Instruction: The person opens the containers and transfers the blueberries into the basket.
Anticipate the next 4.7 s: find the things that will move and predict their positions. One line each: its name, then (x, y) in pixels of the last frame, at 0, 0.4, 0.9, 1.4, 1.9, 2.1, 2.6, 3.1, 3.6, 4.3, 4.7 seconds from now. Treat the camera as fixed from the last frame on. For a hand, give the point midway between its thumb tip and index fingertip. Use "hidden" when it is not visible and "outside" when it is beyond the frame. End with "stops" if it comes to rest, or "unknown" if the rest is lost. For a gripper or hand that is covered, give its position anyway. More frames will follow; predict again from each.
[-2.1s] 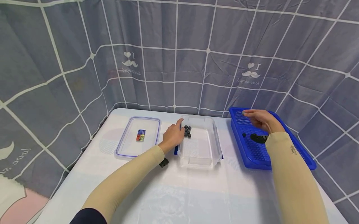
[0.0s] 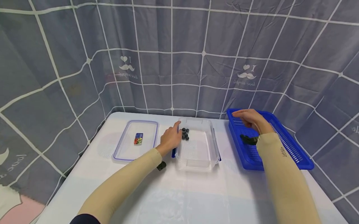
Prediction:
right hand: (232, 114) (219, 110) (203, 109) (190, 112) (186, 117) (185, 120) (185, 126) (186, 128) (187, 129) stops

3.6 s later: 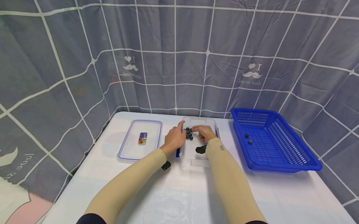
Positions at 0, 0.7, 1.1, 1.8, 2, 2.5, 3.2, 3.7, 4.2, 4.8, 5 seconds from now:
blueberry: (191, 130) (191, 130) (191, 130) (191, 128) (191, 127) (191, 122) (193, 117) (201, 112) (217, 108) (239, 112) (244, 115)
right hand: (191, 129) (190, 131) (190, 131) (191, 130) (191, 129) (189, 122) (191, 117) (200, 112) (216, 108) (238, 111) (243, 114)

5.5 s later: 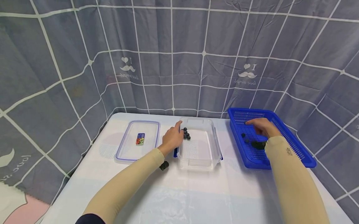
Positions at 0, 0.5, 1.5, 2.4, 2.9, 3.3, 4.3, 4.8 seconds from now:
blueberry: (246, 123) (246, 131) hidden hidden (244, 138) stops
right hand: (249, 125) (249, 132) (233, 116) (210, 109) (195, 112) (189, 116) (185, 126) (187, 131)

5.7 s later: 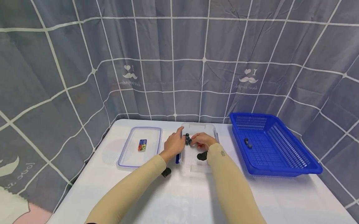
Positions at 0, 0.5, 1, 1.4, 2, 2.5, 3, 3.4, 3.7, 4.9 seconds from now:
blueberry: (190, 140) (190, 140) (191, 139) (190, 140) (190, 141) (191, 137) (192, 131) (195, 127) (200, 123) (240, 119)
right hand: (189, 142) (189, 141) (191, 142) (191, 142) (191, 141) (189, 136) (190, 130) (192, 126) (198, 122) (239, 118)

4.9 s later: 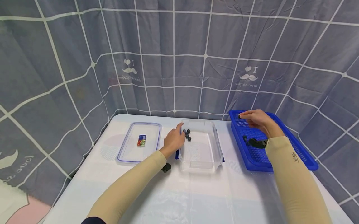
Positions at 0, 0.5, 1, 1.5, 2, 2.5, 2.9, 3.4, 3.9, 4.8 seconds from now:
blueberry: (240, 116) (248, 124) (248, 132) (248, 135) (250, 140) stops
right hand: (239, 116) (247, 124) (247, 133) (252, 134) (244, 128) (229, 115) (217, 114) (201, 116) (192, 122) (187, 132)

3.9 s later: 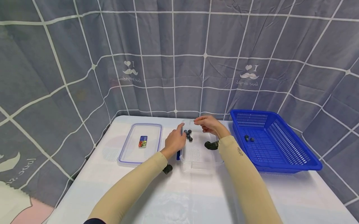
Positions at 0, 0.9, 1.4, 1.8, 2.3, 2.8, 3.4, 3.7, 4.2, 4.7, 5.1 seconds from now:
blueberry: (191, 139) (191, 139) (191, 139) (191, 139) (191, 139) (191, 139) (190, 139) (191, 139) (191, 133) (195, 125) (200, 119)
right hand: (192, 122) (188, 132) (189, 135) (189, 136) (189, 137) (189, 139) (189, 139) (189, 139) (188, 134) (193, 125) (198, 119)

